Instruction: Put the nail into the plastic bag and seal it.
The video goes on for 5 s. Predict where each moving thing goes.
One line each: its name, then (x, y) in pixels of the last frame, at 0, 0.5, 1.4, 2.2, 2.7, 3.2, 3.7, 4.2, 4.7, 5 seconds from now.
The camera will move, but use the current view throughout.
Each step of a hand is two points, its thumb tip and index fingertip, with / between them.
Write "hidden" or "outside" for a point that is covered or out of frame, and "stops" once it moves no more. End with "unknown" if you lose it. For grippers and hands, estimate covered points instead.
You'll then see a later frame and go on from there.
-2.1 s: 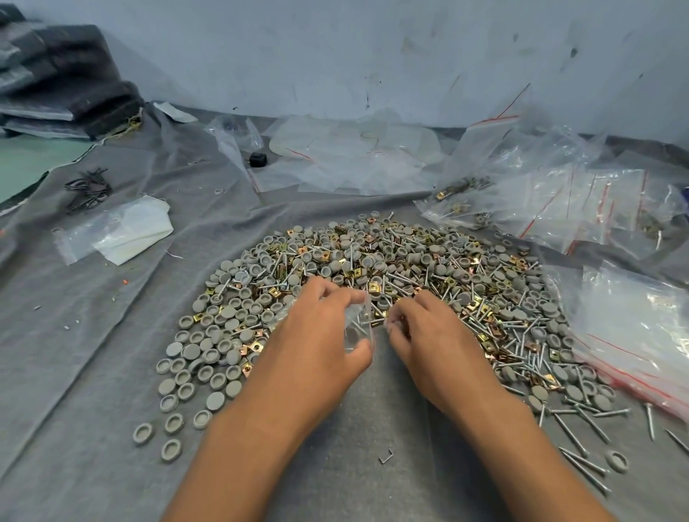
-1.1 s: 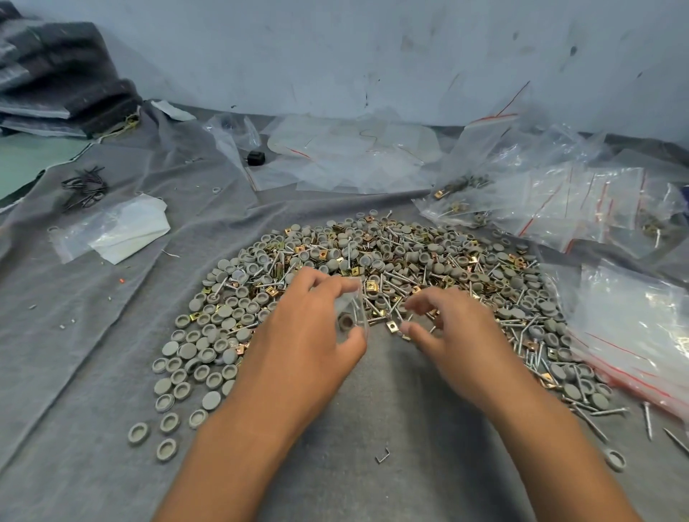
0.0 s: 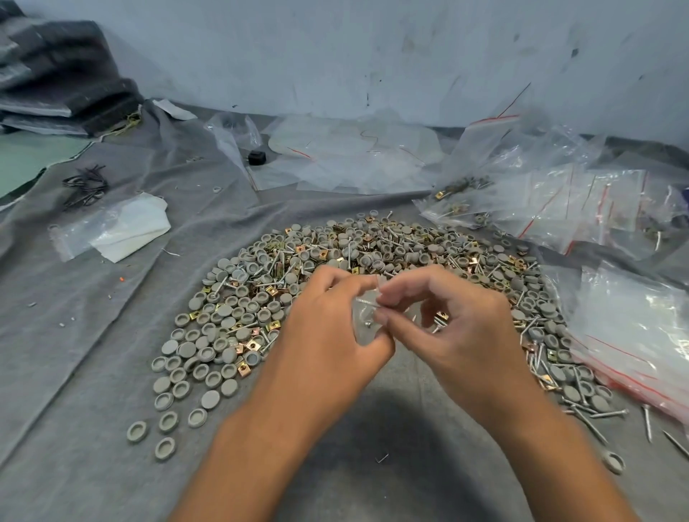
clear zip bag with red seal: (366, 315) (373, 313) (356, 299) (369, 306) (374, 319) (376, 308) (374, 308) (365, 305) stops
left hand: (399, 325)/(392, 279) (394, 327)/(390, 270) (371, 307)/(364, 261) (392, 321)/(383, 271) (407, 329)/(402, 284) (402, 326)/(392, 266) (398, 326)/(388, 269) (390, 321)/(378, 268) stops
right hand: (376, 316)/(380, 295) (406, 284)/(414, 279) (446, 300)/(441, 293) (434, 291)/(424, 292) (382, 309)/(379, 296) (429, 341)/(425, 336) (414, 329)/(415, 324) (389, 317)/(384, 316) (377, 333)/(383, 328) (398, 334)/(394, 330)

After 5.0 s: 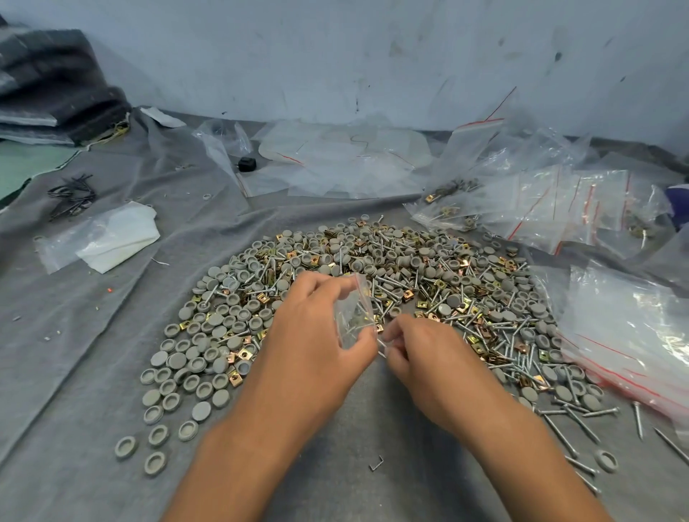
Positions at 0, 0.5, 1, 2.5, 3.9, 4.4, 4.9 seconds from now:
steel nail: hidden (380, 368) (412, 275) hidden hidden hidden hidden
left hand: (377, 326)/(364, 274) (376, 326)/(366, 278) (390, 333)/(379, 277) (371, 327)/(359, 269) (376, 333)/(368, 273) (372, 328)/(363, 271) (364, 325)/(352, 270)
right hand: (391, 339)/(387, 334) (384, 362)/(388, 344) (407, 282)/(393, 276) (384, 352)/(392, 350) (370, 364)/(373, 358) (390, 296)/(388, 290) (362, 332)/(368, 322)

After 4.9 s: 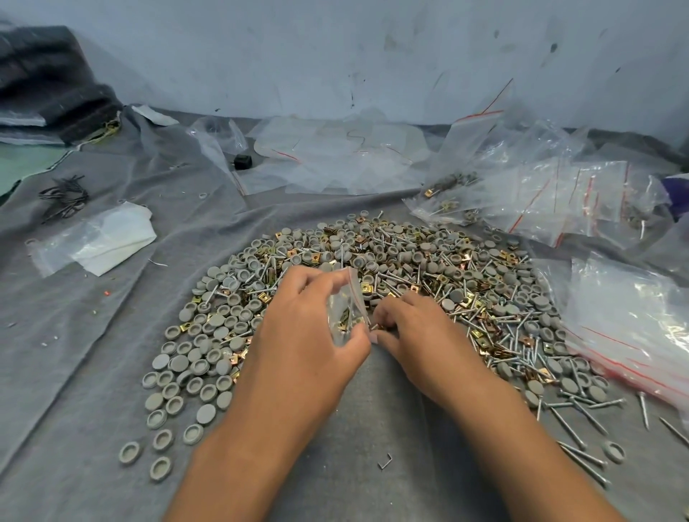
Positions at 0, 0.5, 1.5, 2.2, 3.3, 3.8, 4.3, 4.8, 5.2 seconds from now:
clear zip bag with red seal: (347, 309) (353, 313) (356, 310) (357, 313) (361, 323) (361, 315) (321, 292) (346, 304) (369, 306)
small brass clip: hidden hidden hidden hidden (371, 305) (385, 300) (316, 398) (360, 299) hidden
left hand: (369, 323)/(356, 267) (373, 325)/(361, 271) (380, 328)/(368, 269) (380, 331)/(371, 270) (390, 331)/(384, 284) (384, 326)/(377, 273) (332, 298)/(324, 253) (369, 318)/(359, 260) (365, 301)/(388, 262)
right hand: (366, 329)/(370, 319) (374, 293)/(372, 286) (427, 312)/(431, 297) (414, 307)/(413, 299) (370, 314)/(367, 301) (391, 306)/(387, 295) (294, 400)/(298, 375) (371, 292)/(363, 288) (402, 267)/(387, 240)

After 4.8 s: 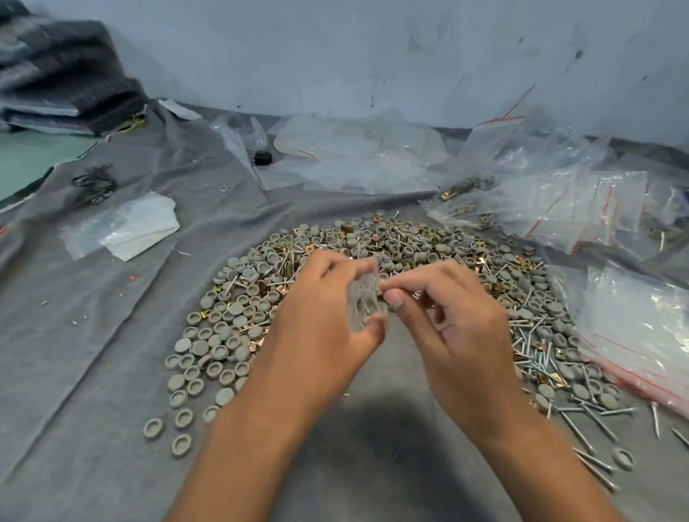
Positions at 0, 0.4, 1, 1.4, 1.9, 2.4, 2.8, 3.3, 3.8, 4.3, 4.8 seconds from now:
clear zip bag with red seal: (366, 298) (389, 300) (407, 314) (408, 315) (409, 320) (406, 326) (417, 313) (427, 301) (420, 323) (528, 162) hidden
left hand: (388, 313)/(380, 256) (386, 295)/(410, 260) (405, 271)/(370, 246) (417, 284)/(392, 246) (416, 293)/(390, 261) (410, 289)/(377, 256) (409, 287)/(376, 257) (412, 282)/(358, 258) (415, 284)/(367, 268) (393, 248)/(358, 214) (364, 254)/(343, 215)
right hand: (392, 287)/(384, 284) (424, 265)/(410, 238) (431, 266)/(423, 269) (433, 272)/(420, 279) (417, 280)/(413, 286) (417, 276)/(408, 280) (429, 268)/(418, 272) (457, 259)/(441, 258) (433, 293)/(443, 263) (573, 123)/(604, 111) (586, 330)/(606, 309)

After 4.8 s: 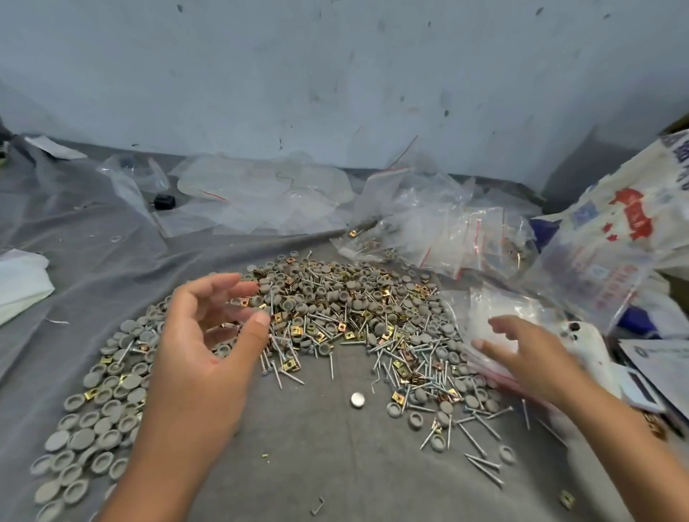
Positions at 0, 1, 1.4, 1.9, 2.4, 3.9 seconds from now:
clear zip bag with red seal: hidden (346, 378) (295, 304) (338, 335) (333, 343) (286, 325)
clear zip bag with red seal: hidden (382, 412) (521, 322) (529, 352) hidden hidden
left hand: (266, 318)/(243, 281) (332, 346)/(320, 338) (245, 311)/(250, 305) (326, 336)/(323, 322) (341, 338)/(329, 341) (249, 332)/(285, 308)
right hand: (475, 346)/(487, 326) (367, 310)/(366, 288) (567, 293)/(578, 301) (352, 344)/(348, 342) (330, 343)/(324, 345) (301, 372)/(323, 323)

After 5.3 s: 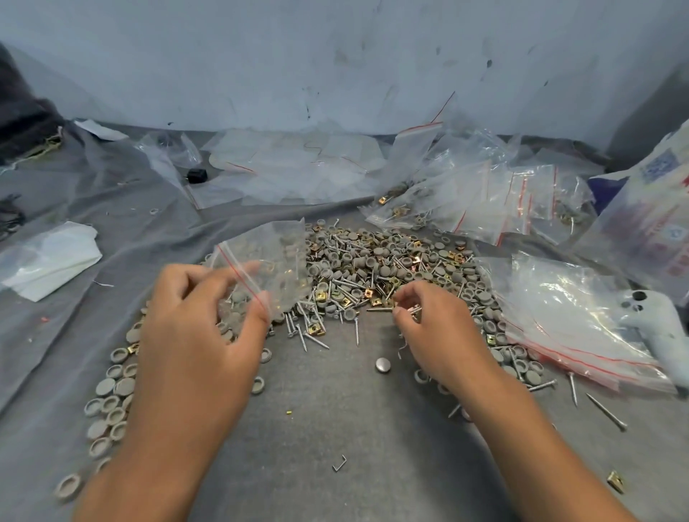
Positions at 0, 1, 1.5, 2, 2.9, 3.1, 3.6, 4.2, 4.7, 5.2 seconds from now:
clear zip bag with red seal: (264, 269) (325, 280) (296, 273) (297, 305) (324, 293) (322, 317) (324, 324) stops
small brass clip: hidden (372, 318) (370, 322) (344, 269) (359, 286) hidden hidden hidden hidden hidden
small brass clip: hidden hidden hidden hidden hidden hidden hidden (376, 299) (340, 305) hidden
left hand: (267, 294)/(260, 261) (309, 330)/(328, 317) (289, 295)/(316, 305) (335, 308)/(296, 343) (321, 311)/(331, 293) (319, 322)/(330, 290) (341, 333)/(345, 300) (340, 336)/(340, 301) (352, 343)/(341, 319) (349, 341)/(344, 299)
right hand: (395, 302)/(391, 298) (382, 313)/(383, 309) (367, 318)/(368, 317) (343, 275)/(348, 276) (355, 291)/(359, 286) (362, 308)/(359, 296) (363, 296)/(365, 282) (377, 295)/(375, 285) (338, 312)/(323, 293) (388, 283)/(381, 277)

